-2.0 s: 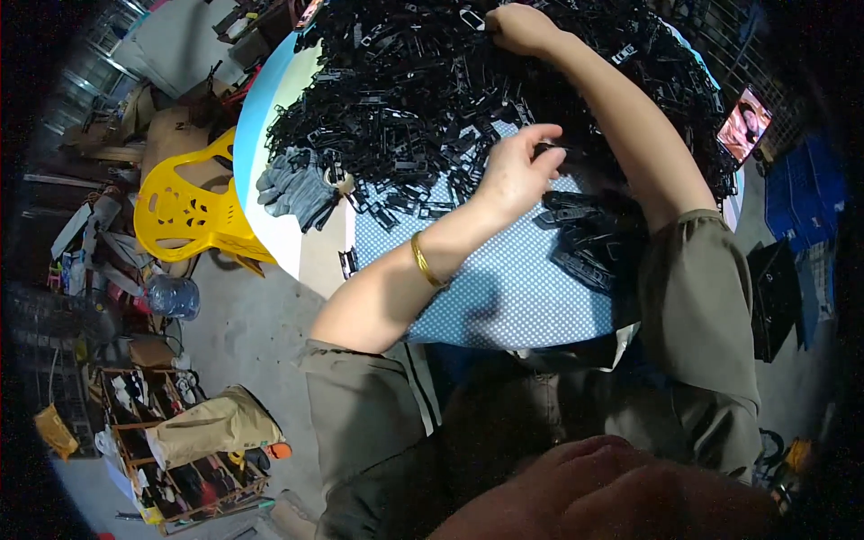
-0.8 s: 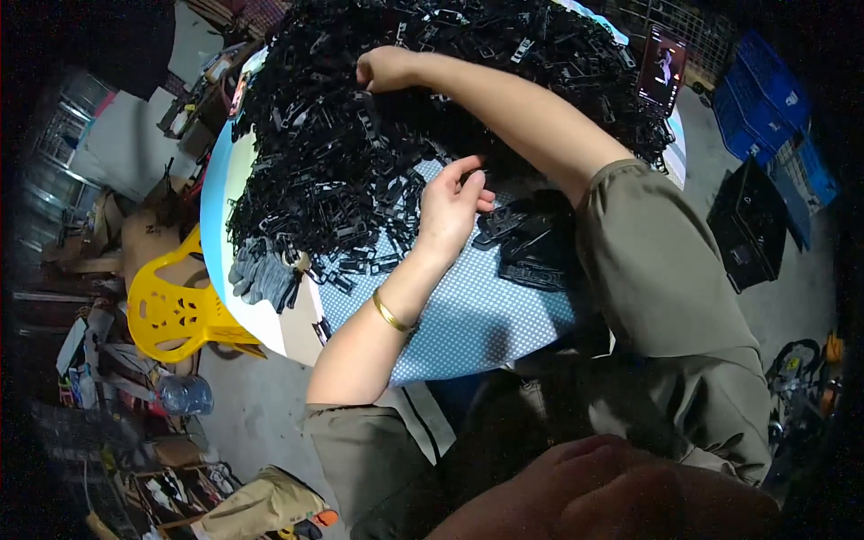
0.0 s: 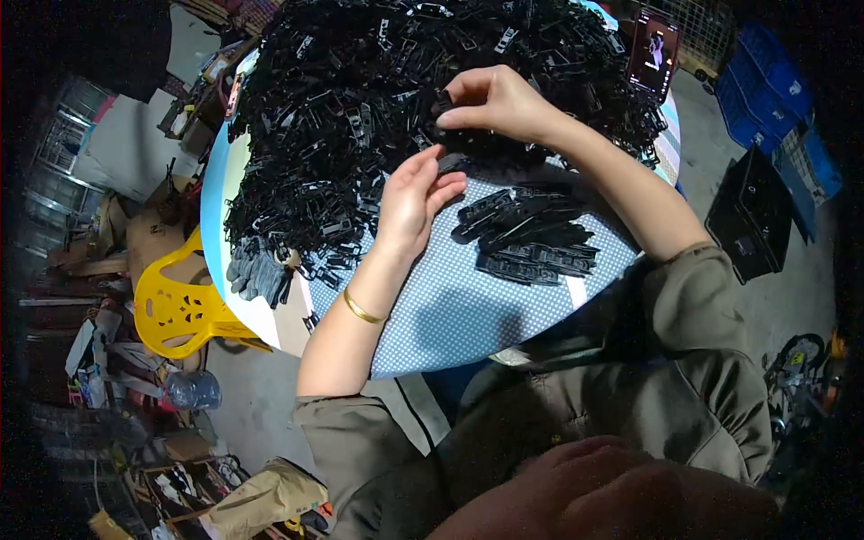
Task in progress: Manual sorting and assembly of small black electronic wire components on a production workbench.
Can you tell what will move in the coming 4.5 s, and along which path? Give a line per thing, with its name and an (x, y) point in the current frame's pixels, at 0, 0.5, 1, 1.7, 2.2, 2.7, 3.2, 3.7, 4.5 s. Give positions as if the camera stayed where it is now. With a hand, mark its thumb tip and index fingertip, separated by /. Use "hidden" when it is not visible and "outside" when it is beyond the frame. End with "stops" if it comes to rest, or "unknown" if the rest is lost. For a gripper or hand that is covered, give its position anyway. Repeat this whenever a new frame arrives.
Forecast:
bunch of assembled black clips: (529, 235) (529, 235) (529, 235) (512, 239) (594, 284) hidden hidden hidden hidden
black plastic clip assembly: (450, 163) (450, 146) (430, 144) hidden hidden hidden hidden hidden hidden
white sack: hidden hidden hidden (567, 339) (567, 339) (578, 323) (563, 347) (563, 347) hidden
large heap of black plastic parts: (405, 88) (405, 88) (405, 88) (405, 88) (405, 88) (405, 88) (405, 88) (403, 107) (425, 88)
left hand: (428, 159)/(440, 150) (415, 153)/(434, 140) (424, 147)/(412, 123) (507, 292)/(497, 192) (568, 316)/(603, 265) (535, 377)/(535, 373) (469, 293)/(469, 254) (456, 180)/(401, 141) (324, 34)/(299, 46)
right hand: (439, 122)/(449, 108) (455, 154)/(438, 127) (441, 144)/(419, 118) (538, 283)/(503, 192) (599, 314)/(603, 271) (567, 352)/(585, 352) (580, 292)/(568, 276) (466, 138)/(446, 98) (486, 133)/(481, 107)

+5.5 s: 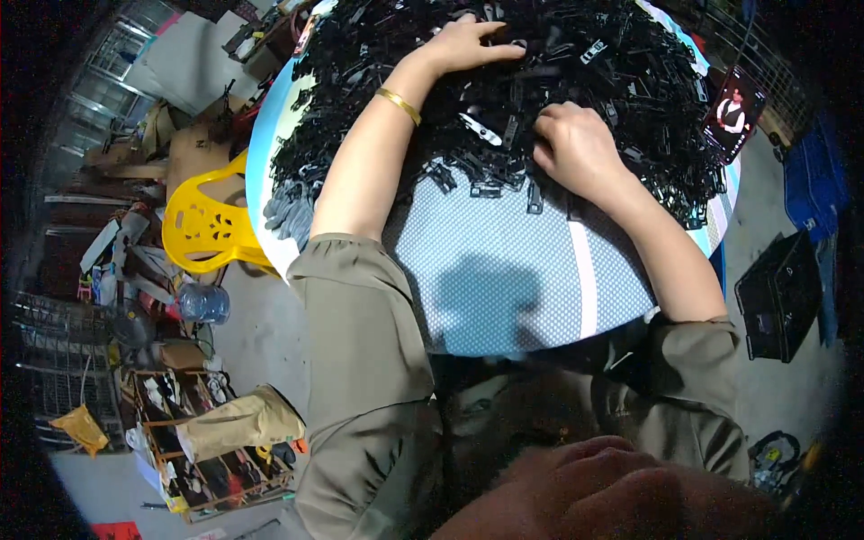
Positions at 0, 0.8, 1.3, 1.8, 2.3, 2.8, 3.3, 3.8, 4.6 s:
black plastic clip assembly: hidden (493, 128) (485, 142) (493, 151) (496, 152) (492, 157) (532, 177) (497, 156) (491, 157)
large heap of black plastic parts: (499, 94) (476, 102) stops
left hand: (512, 58)/(494, 25) (499, 129)/(504, 125) (474, 134)/(480, 121) (486, 155)/(482, 137) (493, 159)/(489, 135) (490, 155)/(487, 130) (514, 171)/(518, 151) (468, 144)/(490, 133) (488, 149)/(486, 129)
right hand: (542, 145)/(546, 135) (509, 131)/(501, 121) (549, 195)/(527, 185) (521, 127)/(513, 105) (524, 145)/(511, 124) (518, 159)/(501, 140) (555, 89)/(552, 67) (520, 130)/(512, 122) (516, 141)/(513, 116)

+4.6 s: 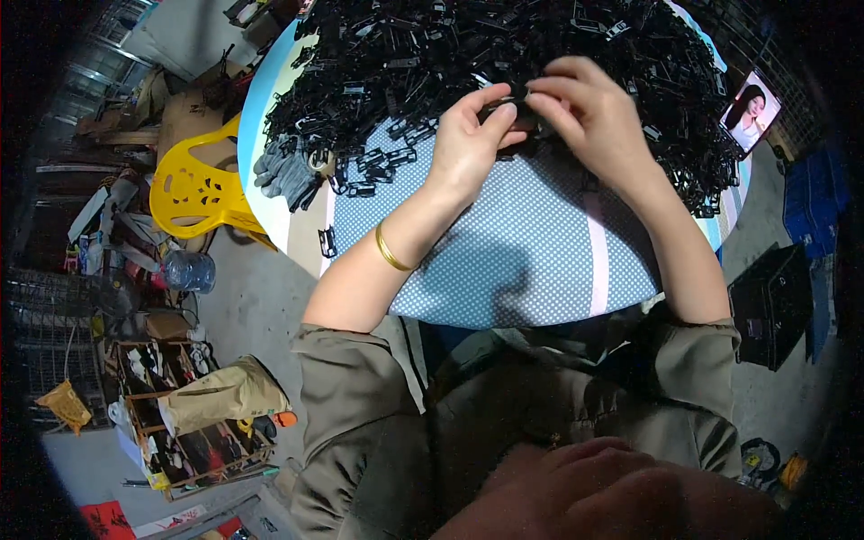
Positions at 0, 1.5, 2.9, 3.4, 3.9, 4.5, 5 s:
black plastic clip assembly: (516, 111) (542, 249) stops
black plastic clip assembly: hidden hidden (511, 92) (513, 104) (564, 164) (528, 116) (529, 113)
left hand: (509, 107)/(506, 89) (467, 98)/(479, 82) (507, 102)/(508, 79) (489, 85)/(513, 76) (556, 154)/(564, 143) (508, 110)/(513, 103) (510, 111)/(515, 99)
right hand: (541, 100)/(539, 75) (580, 128)/(564, 122) (545, 94)/(538, 80) (538, 102)/(524, 80) (589, 43)/(576, 11) (542, 109)/(532, 82) (540, 116)/(538, 84)

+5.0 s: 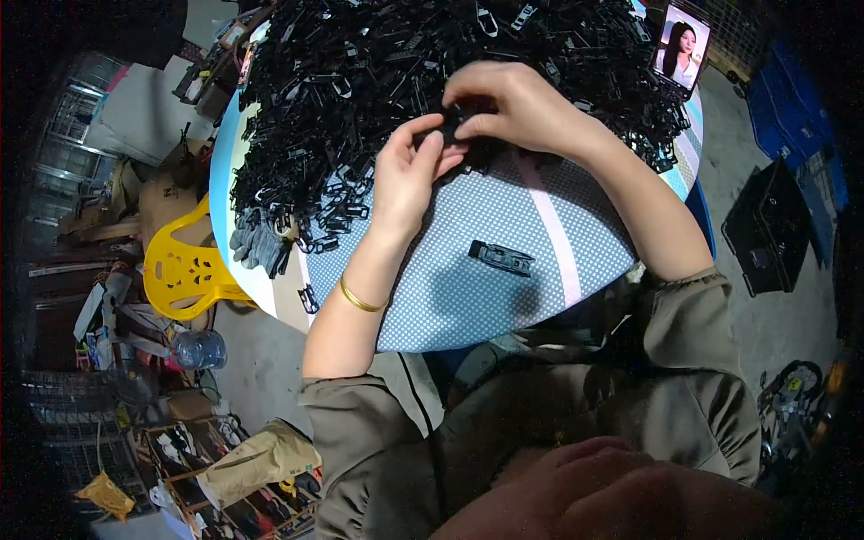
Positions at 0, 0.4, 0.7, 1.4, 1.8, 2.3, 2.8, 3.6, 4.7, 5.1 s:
black plastic clip assembly: (452, 130) (440, 129) (436, 128) (428, 131) (423, 118) (481, 225) stops
black plastic clip assembly: hidden hidden hidden hidden hidden hidden hidden (373, 129) (433, 121) (434, 124)
left hand: (436, 133)/(440, 119) (409, 124)/(428, 115) (409, 125)/(428, 113) (429, 124)/(429, 109) (421, 118)/(417, 92) (478, 157)/(480, 144) (454, 149)/(438, 134) (376, 128)/(377, 111) (430, 137)/(421, 113) (438, 139)/(428, 114)
right hand: (464, 129)/(453, 99) (461, 112)/(434, 103) (449, 121)/(437, 108) (454, 132)/(434, 108) (450, 117)/(442, 104) (473, 125)/(470, 116) (476, 145)/(467, 133) (447, 174)/(452, 155) (451, 104)/(441, 94) (451, 103)/(451, 95)

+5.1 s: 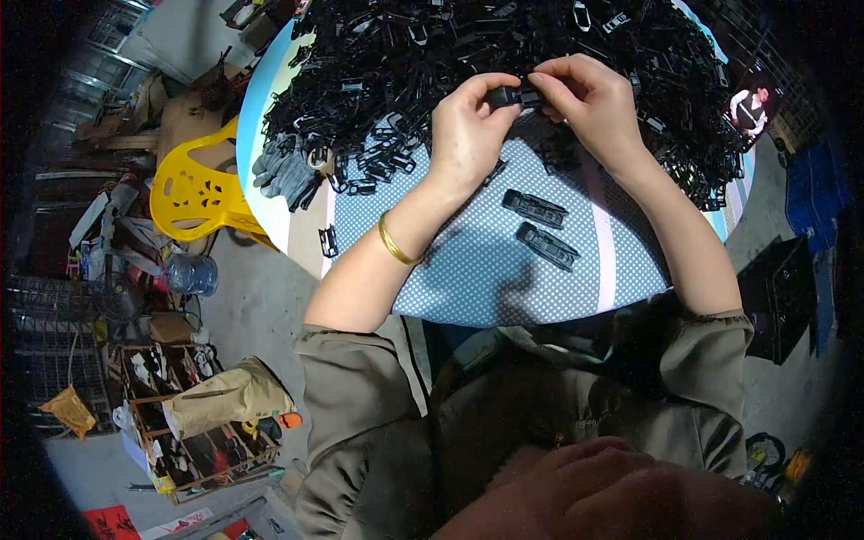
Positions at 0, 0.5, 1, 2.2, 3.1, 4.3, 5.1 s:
black plastic clip assembly: (513, 96) (524, 109) (517, 107) (529, 102) (498, 88) (508, 83) (562, 231)
left hand: (513, 111)/(508, 84) (535, 115)/(540, 94) (521, 104)/(525, 90) (508, 96)/(519, 83) (497, 88)/(480, 64) (505, 82)/(506, 53) (526, 123)/(540, 82)
right hand: (538, 80)/(538, 73) (531, 87)/(530, 73) (547, 83)/(537, 65) (533, 81)/(546, 91) (529, 89)/(541, 98) (542, 73)/(528, 67) (559, 283)/(548, 281)

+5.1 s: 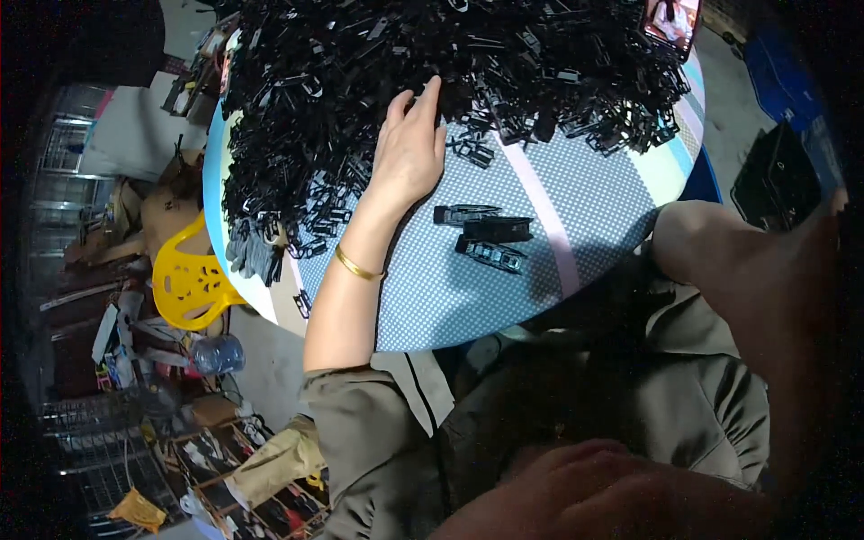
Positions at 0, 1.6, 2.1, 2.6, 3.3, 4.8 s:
black plastic clip assembly: hidden hidden (408, 109) (411, 112) (407, 109) (424, 98)
left hand: (438, 129)/(434, 83) (360, 110)/(359, 97) (392, 115)/(409, 95) stops
right hand: (534, 270)/(523, 271) (465, 144)/(466, 132) (427, 98)/(415, 86) (430, 104)/(414, 96) (437, 105)/(409, 102) (436, 99)/(411, 71)

